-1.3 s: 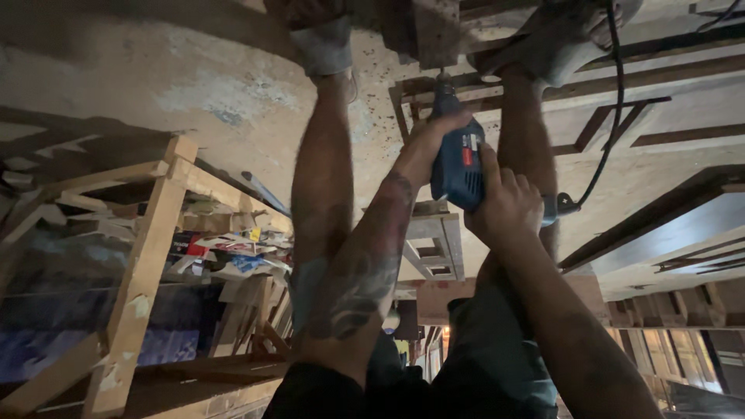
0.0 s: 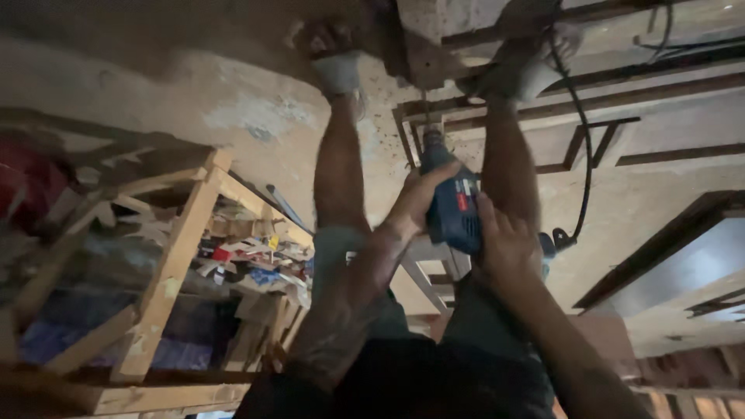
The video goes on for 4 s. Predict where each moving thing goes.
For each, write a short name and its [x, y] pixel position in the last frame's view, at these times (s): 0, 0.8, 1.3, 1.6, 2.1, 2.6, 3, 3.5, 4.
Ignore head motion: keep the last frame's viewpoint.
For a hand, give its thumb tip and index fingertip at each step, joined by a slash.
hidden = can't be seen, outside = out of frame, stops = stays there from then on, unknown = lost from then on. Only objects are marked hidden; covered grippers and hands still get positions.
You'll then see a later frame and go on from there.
blue corded electric drill: [452, 200] [450, 174] [452, 169] [452, 169] [457, 167] [453, 166] stops
left hand: [455, 165]/[462, 168] [451, 140]/[450, 139] [446, 142]/[430, 118] [448, 135]/[431, 105] [453, 135]/[433, 109] [451, 134]/[432, 105] [449, 129]/[430, 103] stops
right hand: [475, 252]/[483, 190] [473, 234]/[479, 173] [485, 219]/[475, 170] [488, 213]/[476, 166] [491, 207]/[481, 163] [489, 205]/[479, 163] [490, 201]/[480, 161] stops

